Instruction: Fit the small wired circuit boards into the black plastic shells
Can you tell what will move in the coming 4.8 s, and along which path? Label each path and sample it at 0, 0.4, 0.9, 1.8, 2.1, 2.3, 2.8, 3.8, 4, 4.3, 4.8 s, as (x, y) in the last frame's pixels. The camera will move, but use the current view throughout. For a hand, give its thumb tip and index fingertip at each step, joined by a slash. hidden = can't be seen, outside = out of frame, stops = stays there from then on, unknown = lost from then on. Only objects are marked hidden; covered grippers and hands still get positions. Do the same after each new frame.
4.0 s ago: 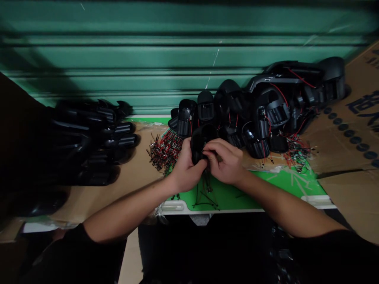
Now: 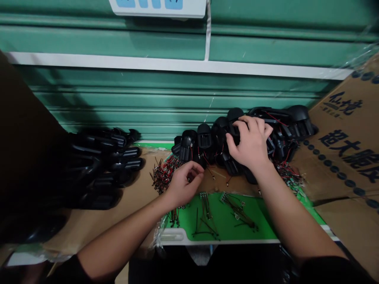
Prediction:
strip of wired circuit boards: (204, 196) (204, 196) (206, 172) (206, 170) (207, 171) (209, 173) (207, 171) (206, 170) (207, 171) (208, 172) (204, 166)
left hand: (203, 174)/(203, 173) (197, 167)/(196, 167) (209, 174)/(207, 173) (207, 171)/(205, 171) (210, 175)/(210, 174) (211, 177)/(212, 175) (208, 172)/(208, 171) (207, 172)/(206, 179) (207, 174)/(207, 180) (207, 176)/(207, 180) (203, 170)/(203, 173)
right hand: (230, 135)/(233, 126) (209, 184)/(207, 186) (205, 178)/(209, 177) (210, 173)/(208, 178) (211, 175)/(211, 180) (212, 178)/(215, 183) (216, 178)/(220, 182) (207, 172)/(207, 173) (207, 173)/(211, 177) (207, 174)/(214, 179) (209, 183)/(214, 183)

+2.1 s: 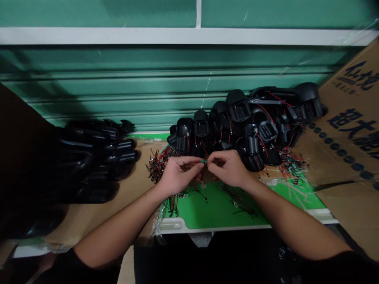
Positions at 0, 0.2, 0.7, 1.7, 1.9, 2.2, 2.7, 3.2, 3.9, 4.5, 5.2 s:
strip of wired circuit boards: (204, 161) (205, 163) (203, 161) (203, 160) (203, 161) (204, 162) (200, 156) (195, 153) (193, 151) (183, 142) (187, 146)
left hand: (207, 165)/(207, 164) (208, 167)/(209, 165) (205, 162)/(205, 160) (203, 161)/(202, 169) (203, 164)/(203, 170) (203, 166)/(204, 170) (199, 160)/(199, 163) (197, 154)/(196, 161) (196, 153)/(193, 159) (189, 150)/(186, 148) (193, 155)/(189, 152)
right hand: (208, 165)/(208, 170) (209, 168)/(213, 173) (213, 167)/(217, 172) (204, 161)/(204, 163) (203, 163)/(208, 167) (204, 164)/(211, 169) (206, 173)/(212, 173) (210, 161)/(212, 159) (204, 173)/(206, 174) (207, 195)/(203, 190) (194, 177)/(199, 170)

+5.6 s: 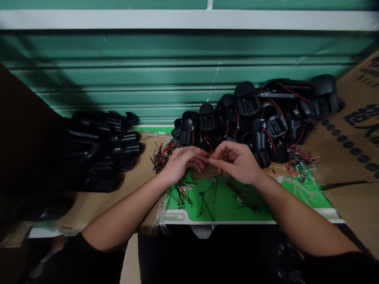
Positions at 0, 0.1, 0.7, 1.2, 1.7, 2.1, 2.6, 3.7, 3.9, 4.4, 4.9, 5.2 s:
black plastic shell: (128, 149) (128, 149) (128, 149) (128, 149) (142, 137) (153, 135) (157, 129) (202, 149) (203, 149) (204, 151) (209, 153) (208, 153)
strip of wired circuit boards: (188, 174) (186, 187) (186, 187) (186, 187) (186, 187) (186, 187) (186, 187) hidden hidden hidden hidden hidden
left hand: (201, 154)/(207, 156) (203, 149)/(209, 155) (213, 171)/(211, 175) (160, 139)/(148, 133) (160, 144)/(157, 134) (162, 136)/(157, 127) (162, 138)/(149, 128) (216, 164)/(210, 153) (214, 164)/(209, 152) (214, 165)/(210, 153) (214, 167)/(212, 155) (213, 165)/(211, 153)
right hand: (209, 162)/(215, 159) (208, 166)/(213, 164) (212, 155)/(209, 148) (215, 150)/(212, 148) (213, 153)/(209, 151) (212, 153)/(209, 152) (212, 153)/(209, 149) (215, 151)/(211, 149) (216, 152)/(211, 150) (214, 153)/(211, 154) (210, 155)/(215, 150) (209, 155)/(213, 148)

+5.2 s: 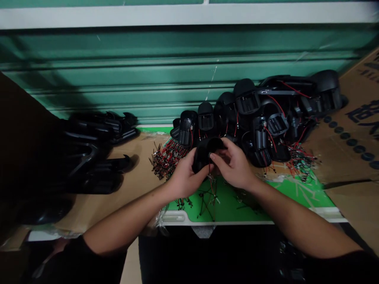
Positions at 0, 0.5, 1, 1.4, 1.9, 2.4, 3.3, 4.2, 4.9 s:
black plastic shell: (207, 154) (194, 146) (195, 146) (197, 148) (201, 151) (203, 153) (203, 152) (206, 154) (205, 154)
small wired circuit board: (210, 155) (198, 145) (199, 147) (201, 148) (206, 154) (207, 154) (207, 152) (209, 157) (209, 159)
left hand: (212, 166)/(210, 153) (202, 156)/(197, 146) (205, 156)/(198, 151) (205, 158)/(200, 150) (212, 165)/(206, 153) (210, 162)/(207, 152) (209, 158)/(206, 155) (211, 164)/(207, 157) (210, 166)/(207, 157)
right hand: (209, 156)/(212, 148) (205, 174)/(212, 176) (205, 165)/(209, 168) (206, 164)/(207, 166) (210, 159)/(204, 160) (211, 158)/(205, 157) (209, 160)/(207, 157) (213, 161)/(208, 162) (211, 161)/(207, 163)

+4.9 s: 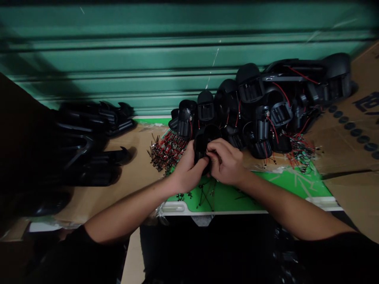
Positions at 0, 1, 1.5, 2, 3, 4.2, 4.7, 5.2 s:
black plastic shell: (205, 144) (210, 146) (200, 142) (192, 135) (215, 143) (321, 145) stops
black plastic shell: (122, 126) (122, 126) (122, 126) (122, 126) (122, 126) (122, 126) (117, 129) (121, 115)
small wired circuit board: (208, 150) (211, 149) (205, 143) (198, 135) (217, 137) hidden hidden hidden
left hand: (209, 158)/(206, 148) (215, 156)/(211, 149) (206, 146)/(203, 145) (198, 140)/(195, 137) (203, 147)/(202, 155) (151, 123)/(144, 119) (148, 125)/(141, 126) (146, 128)/(134, 110)
right hand: (211, 153)/(206, 154) (210, 148)/(216, 138) (211, 150)/(214, 138) (206, 144)/(208, 150) (226, 148)/(234, 146) unknown

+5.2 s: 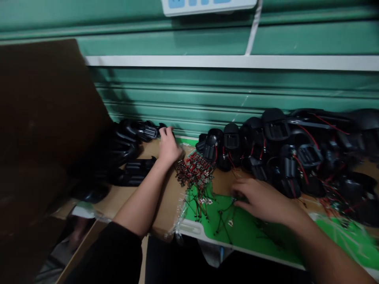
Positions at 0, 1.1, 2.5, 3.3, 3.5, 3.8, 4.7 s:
black plastic shell: (163, 133) (213, 154) (213, 155) (215, 157) (217, 157) (226, 159) (229, 165)
small wired circuit board: (233, 200) (227, 168) (227, 164) (229, 167) stops
left hand: (177, 145)/(172, 129) (230, 169)/(223, 172) (227, 166)/(221, 169) (231, 169)/(227, 171) (231, 169)/(227, 170) (233, 175)/(230, 170) (235, 182)/(232, 169)
right hand: (238, 202)/(235, 200) (231, 170)/(229, 168) (231, 173)/(235, 180) (233, 171)/(231, 164) (234, 172)/(235, 167) (237, 168)/(238, 164) (234, 169)/(232, 167)

